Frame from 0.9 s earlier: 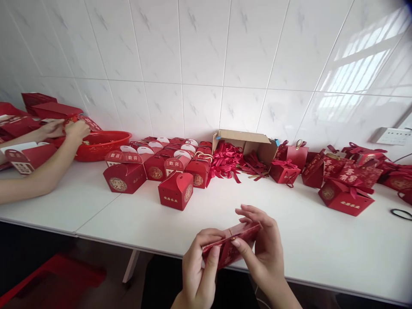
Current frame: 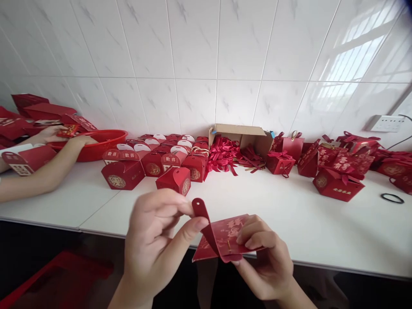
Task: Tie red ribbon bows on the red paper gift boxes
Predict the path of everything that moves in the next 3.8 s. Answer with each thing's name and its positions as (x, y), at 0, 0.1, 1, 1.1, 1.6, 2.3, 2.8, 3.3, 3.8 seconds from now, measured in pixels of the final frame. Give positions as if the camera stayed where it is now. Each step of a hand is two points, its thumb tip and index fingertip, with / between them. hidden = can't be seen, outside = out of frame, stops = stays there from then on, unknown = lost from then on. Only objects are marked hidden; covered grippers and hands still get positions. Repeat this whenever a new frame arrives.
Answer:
red floral paper gift bag: (225, 238) (227, 239) (233, 237) (233, 237) (230, 236) (222, 235) (219, 235) (225, 243) (225, 251)
dark red handle strap: (210, 235) (208, 239) (216, 262) (216, 266) (215, 271) (211, 270) (213, 268) (210, 270) (216, 259)
left hand: (200, 219)/(189, 201) (201, 219)/(211, 216) (221, 245)/(230, 241) (222, 249)/(234, 246) (216, 257)/(231, 253) (216, 254)/(229, 259) (214, 253)/(224, 253) (219, 259)/(235, 251) (219, 253)/(234, 252)
right hand: (237, 254)/(248, 252) (239, 255)/(249, 255) (238, 253)/(249, 249) (238, 253)/(249, 248) (236, 257)/(247, 253) (231, 255)/(226, 232) (236, 255)/(222, 248) (241, 254)/(224, 257) (242, 251)/(229, 245)

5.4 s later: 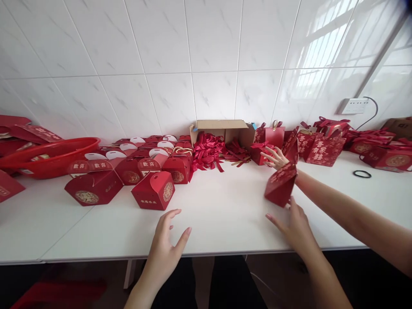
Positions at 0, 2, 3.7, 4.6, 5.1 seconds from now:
red gift box with gold emblem and rounded flaps: (153, 191) (153, 191) (181, 213) (192, 214) (199, 218)
red satin ribbon: hidden hidden (217, 170) (248, 188) (242, 217)
left hand: (188, 227)/(182, 213) (189, 238)/(194, 223) (174, 207)/(181, 200) (192, 198)/(192, 190) (199, 203)/(202, 199)

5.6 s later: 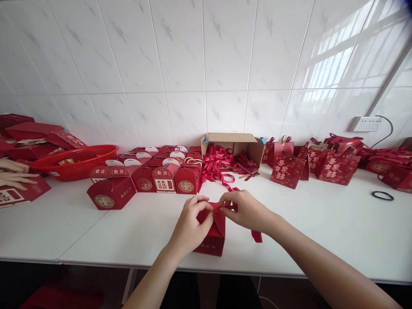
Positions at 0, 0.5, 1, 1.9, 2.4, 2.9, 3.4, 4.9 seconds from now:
red satin ribbon: (255, 232) (256, 234) (253, 237) (254, 174) (233, 245) (239, 242) (240, 242) (240, 228)
left hand: (212, 211)/(214, 215) (214, 214)/(217, 213) (214, 214)/(217, 217) (198, 210)/(195, 209) (185, 210)/(181, 207) (190, 215)/(187, 208) (192, 213)/(195, 207) (201, 202)/(202, 218)
right hand: (225, 209)/(221, 213) (227, 212)/(223, 217) (224, 214)/(219, 219) (281, 142)/(282, 145) (204, 203)/(207, 209) (200, 208)/(203, 217) (199, 211)/(200, 217) (237, 211)/(238, 219)

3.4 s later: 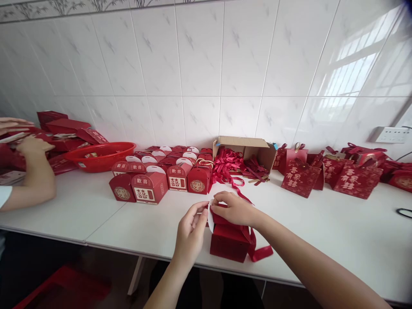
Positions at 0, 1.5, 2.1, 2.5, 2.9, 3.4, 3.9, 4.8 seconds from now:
red satin ribbon: (252, 242) (253, 228) (252, 215) (247, 211) (246, 216) (245, 220) (248, 217) (245, 220)
left hand: (207, 209)/(209, 205) (215, 200)/(215, 216) (222, 208)/(219, 213) (221, 204)/(216, 211) (219, 211)/(211, 219) (215, 215)/(208, 225) (213, 214)/(206, 223) (215, 241)/(216, 251)
right hand: (213, 208)/(213, 214) (251, 212)/(250, 220) (250, 216)/(246, 213) (253, 212)/(254, 219) (250, 217)/(260, 230) (268, 223)/(280, 234) (285, 211)/(302, 231) (282, 241)/(276, 236)

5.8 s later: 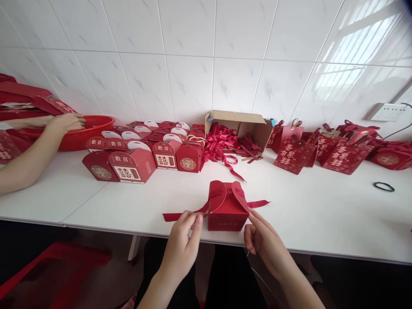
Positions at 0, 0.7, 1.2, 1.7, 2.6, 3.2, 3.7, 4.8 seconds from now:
red satin ribbon: (237, 196) (220, 188) (214, 190) (218, 185) (250, 161) (250, 167) (242, 142) (230, 181)
left hand: (203, 217)/(209, 223) (195, 192)/(192, 193) (181, 183)/(186, 193) (187, 165)/(184, 167) (229, 116)/(232, 131) (236, 106)/(237, 132) (249, 129)/(238, 148) (175, 179)/(175, 172)
right hand: (248, 211)/(239, 214) (262, 192)/(264, 193) (276, 186)/(276, 189) (292, 165)/(285, 168) (275, 111)/(264, 120) (262, 111)/(252, 117) (259, 120)/(253, 137) (298, 179)/(292, 185)

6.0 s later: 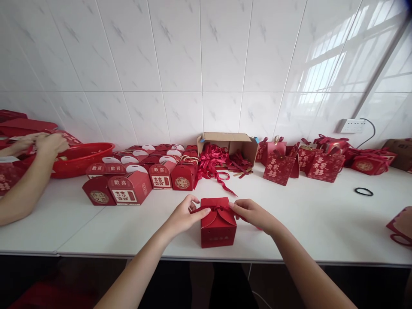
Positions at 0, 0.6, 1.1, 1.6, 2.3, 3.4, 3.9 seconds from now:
red satin ribbon: (218, 208) (217, 210) (220, 211) (227, 202) (221, 199) (207, 204) (216, 198)
left hand: (209, 208)/(199, 206) (199, 204)/(189, 213) (210, 206)/(210, 207) (216, 215)/(219, 211) (215, 194)/(210, 200) (207, 196)/(200, 210) (215, 192)/(216, 192)
right hand: (229, 203)/(236, 218) (235, 208)/(235, 210) (231, 203)/(235, 217) (238, 198)/(236, 203) (224, 201)/(221, 196) (217, 207)/(213, 211) (213, 204)/(223, 216)

